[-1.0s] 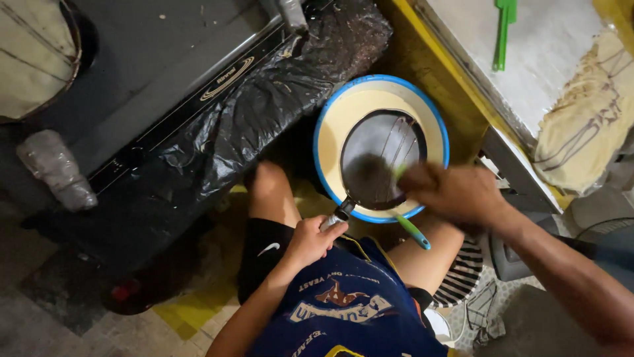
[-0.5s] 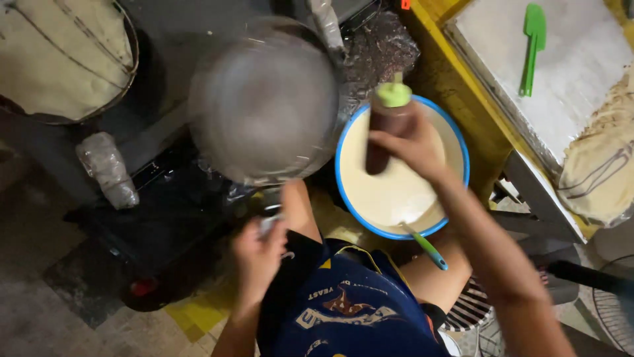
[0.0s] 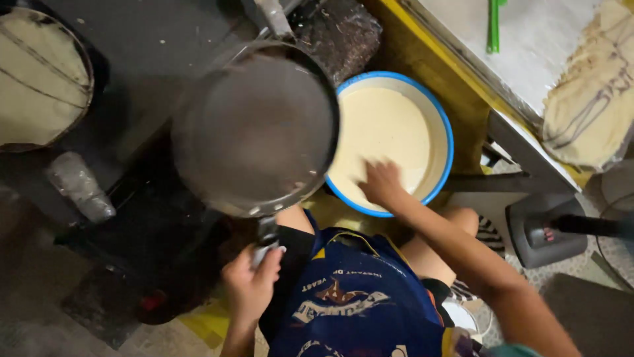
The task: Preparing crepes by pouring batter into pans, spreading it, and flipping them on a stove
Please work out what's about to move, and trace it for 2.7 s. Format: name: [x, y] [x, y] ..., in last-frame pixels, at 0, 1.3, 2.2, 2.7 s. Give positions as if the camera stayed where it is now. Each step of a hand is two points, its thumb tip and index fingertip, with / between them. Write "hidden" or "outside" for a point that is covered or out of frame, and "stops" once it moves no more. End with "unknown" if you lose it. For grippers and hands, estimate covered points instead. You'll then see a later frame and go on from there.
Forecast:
dark crepe pan with wrapped handle: [258, 129] [365, 118] [405, 142] [411, 149]
metal ladle with green handle: hidden [434, 145] [428, 157] [476, 154]
left hand: [275, 251]/[273, 256] [334, 161]/[327, 179] [370, 172]/[363, 191] [363, 208]/[355, 218]
right hand: [357, 179]/[361, 163] [469, 193]/[475, 168] [458, 205]/[466, 185] [492, 208]/[504, 187]

